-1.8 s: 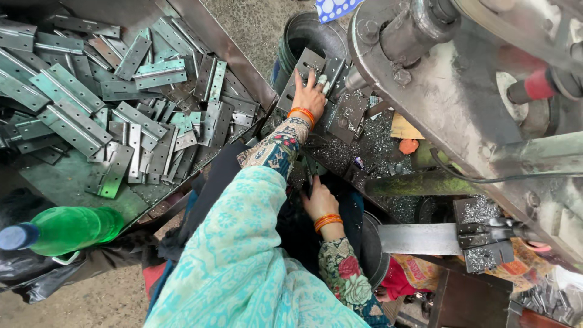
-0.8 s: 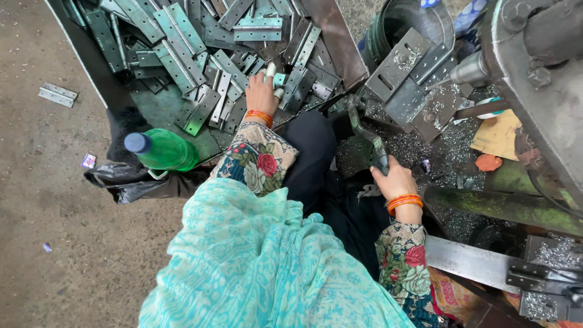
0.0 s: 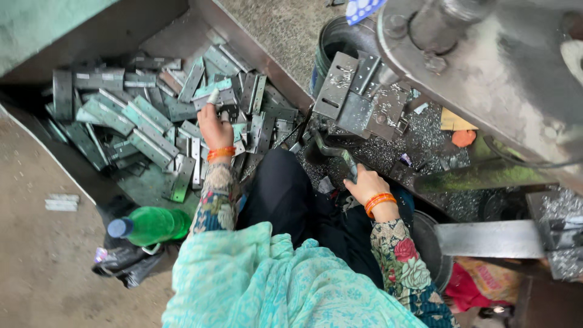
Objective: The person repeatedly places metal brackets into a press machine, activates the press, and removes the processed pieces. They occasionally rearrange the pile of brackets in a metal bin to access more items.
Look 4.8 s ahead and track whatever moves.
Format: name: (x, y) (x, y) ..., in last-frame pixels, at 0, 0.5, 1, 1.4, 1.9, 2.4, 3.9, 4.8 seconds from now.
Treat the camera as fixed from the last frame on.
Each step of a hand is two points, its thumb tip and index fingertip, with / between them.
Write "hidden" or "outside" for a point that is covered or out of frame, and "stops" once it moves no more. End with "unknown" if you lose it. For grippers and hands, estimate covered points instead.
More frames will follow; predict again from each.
bent metal press lever handle: (350, 165) (358, 170) (358, 169) (355, 187) (357, 177) (354, 169) (361, 167) (368, 181)
steel hinge bracket with holes: (216, 98) (350, 120) (350, 106) (355, 101) (359, 94) (355, 96) (356, 106) (375, 121)
left hand: (225, 117)/(216, 99) (343, 151)/(353, 144) (338, 136)/(340, 130) (344, 135)/(345, 123) (345, 119)/(343, 114) (347, 116)/(347, 112) (348, 139)/(339, 133) (347, 118)/(345, 105)
right hand: (344, 181)/(358, 169) (348, 182)/(360, 174) (346, 185)/(359, 174) (348, 203)/(362, 180) (350, 194)/(364, 173) (349, 187)/(361, 176) (353, 183)/(364, 172) (392, 131)/(399, 121)

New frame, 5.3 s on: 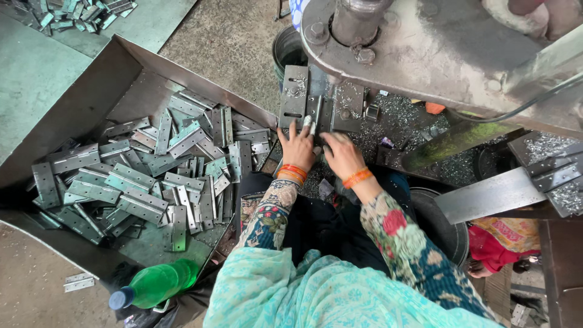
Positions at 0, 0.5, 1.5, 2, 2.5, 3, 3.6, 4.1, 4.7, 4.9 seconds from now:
bent metal press lever handle: (335, 180) (333, 182) (330, 184) (325, 167) (328, 168) (332, 177) (332, 171) (329, 161) (334, 173) (330, 164)
steel hinge bracket with holes: (318, 116) (318, 103) (317, 95) (313, 86) (315, 83) (317, 85) (316, 79) (314, 73) stops
left hand: (309, 148)/(309, 135) (310, 133)/(309, 128) (311, 125)/(311, 117) (313, 113)/(311, 106) (312, 117)/(311, 112) (313, 118)/(313, 111) (306, 116)/(310, 110) (313, 104)/(311, 97) (302, 103)/(299, 93) (255, 134)/(248, 123)
right hand: (325, 150)/(323, 135) (331, 202)/(341, 178) (329, 194)/(339, 172) (325, 185)/(334, 166) (326, 181)/(336, 167) (329, 187)/(340, 169) (331, 187)/(340, 167) (330, 176)/(337, 158) (332, 185)/(341, 163) (334, 179)/(342, 164)

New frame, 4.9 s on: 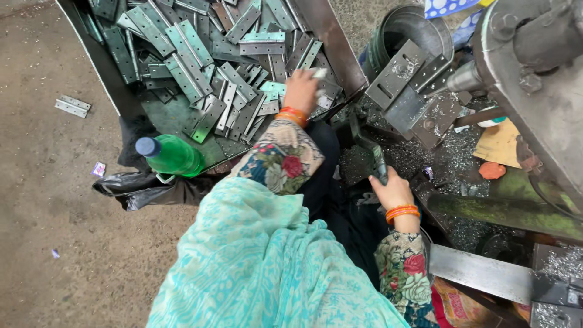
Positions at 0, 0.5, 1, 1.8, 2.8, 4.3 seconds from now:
steel hinge bracket with holes: hidden hidden hidden (307, 91) (414, 103) (428, 68)
left hand: (322, 93)/(322, 78) (298, 98)/(298, 92) (303, 105)/(307, 90) (299, 104)/(307, 89) (375, 130)/(384, 113) (400, 98)/(400, 92)

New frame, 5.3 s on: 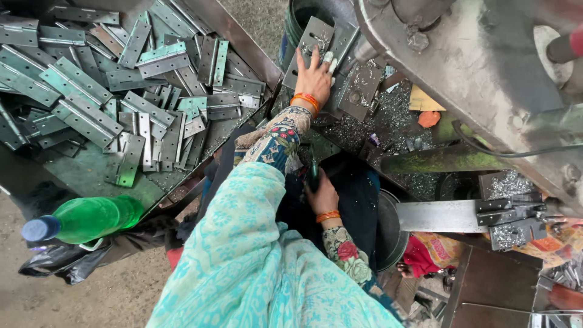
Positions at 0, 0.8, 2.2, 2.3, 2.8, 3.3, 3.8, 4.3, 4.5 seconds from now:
bent metal press lever handle: (313, 175) (315, 163) (320, 164) (316, 170) (312, 176) (317, 159) (319, 164) (315, 171) (320, 156)
steel hinge bracket with holes: (343, 51) (320, 101) (326, 96) (326, 95) (325, 92) (326, 90) (330, 85) (332, 76) (331, 74)
left hand: (331, 81)/(327, 72) (304, 128)/(300, 121) (306, 120)/(309, 111) (306, 117)/(309, 110) (306, 117)/(308, 107) (310, 117)/(310, 107) (313, 109)/(312, 103) (318, 99)/(317, 94) (320, 99)/(317, 94)
right hand: (305, 181)/(321, 163) (308, 176)/(321, 159) (312, 176)/(327, 150) (310, 187)/(326, 159) (303, 185)/(320, 165) (311, 174)/(324, 158) (312, 177)/(325, 160) (307, 177)/(321, 162) (314, 168)/(327, 155)

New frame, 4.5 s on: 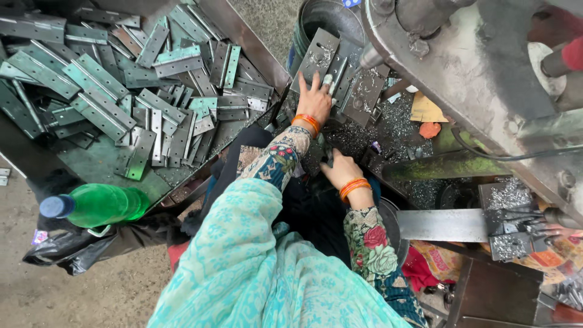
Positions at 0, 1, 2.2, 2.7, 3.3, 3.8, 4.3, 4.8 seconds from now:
bent metal press lever handle: (328, 157) (324, 170) (318, 175) (327, 162) (326, 173) (322, 161) stops
steel hinge bracket with holes: (339, 78) (339, 78) (340, 69) (340, 65) (342, 59) stops
steel hinge bracket with holes: (232, 108) (232, 108) (232, 108) (232, 108) (232, 108) (219, 115) (220, 114) (284, 83)
left hand: (328, 102)/(325, 98) (325, 105)/(325, 99) (329, 96)/(329, 91) (330, 94)/(327, 87) (318, 89)/(316, 82) (217, 131)/(210, 120) (207, 127)/(210, 117) (268, 68)/(252, 54)
right hand: (322, 167)/(335, 155) (316, 180)/(328, 163) (309, 184)/(325, 165) (320, 175)/(332, 161) (315, 182)/(330, 165) (318, 179)/(330, 165) (316, 180)/(330, 165) (313, 177)/(327, 162)

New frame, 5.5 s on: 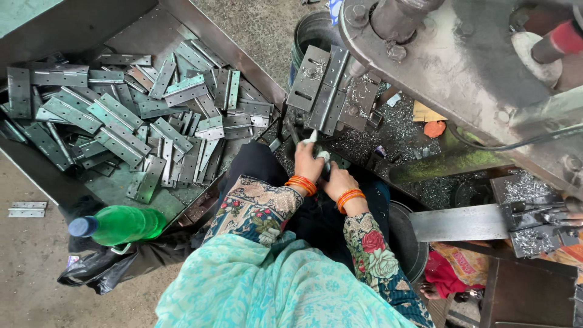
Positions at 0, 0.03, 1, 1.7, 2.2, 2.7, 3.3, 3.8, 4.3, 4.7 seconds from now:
bent metal press lever handle: (325, 168) (325, 168) (325, 178) (328, 167) (323, 178) (319, 176) (326, 159) (329, 157) (335, 177) (335, 177)
steel hinge bracket with holes: (327, 109) (327, 109) (331, 95) (334, 82) (338, 75) (339, 67) (330, 94) (328, 111) (343, 105) (330, 103)
left hand: (321, 152)/(313, 140) (322, 153)/(314, 142) (323, 120)/(322, 112) (328, 105)/(327, 99) (334, 104)/(330, 98) (331, 94)/(330, 88) (320, 125)/(318, 117) (321, 118)/(322, 110) (316, 105)/(311, 93) (322, 134)/(320, 121)
right hand: (318, 182)/(334, 162) (318, 182)/(334, 163) (319, 189)/(333, 172) (322, 174)/(334, 161) (315, 191)/(329, 174) (314, 184)/(328, 168) (322, 170)/(334, 161) (328, 158)/(339, 148) (358, 126)/(364, 117) (329, 143)/(332, 124)

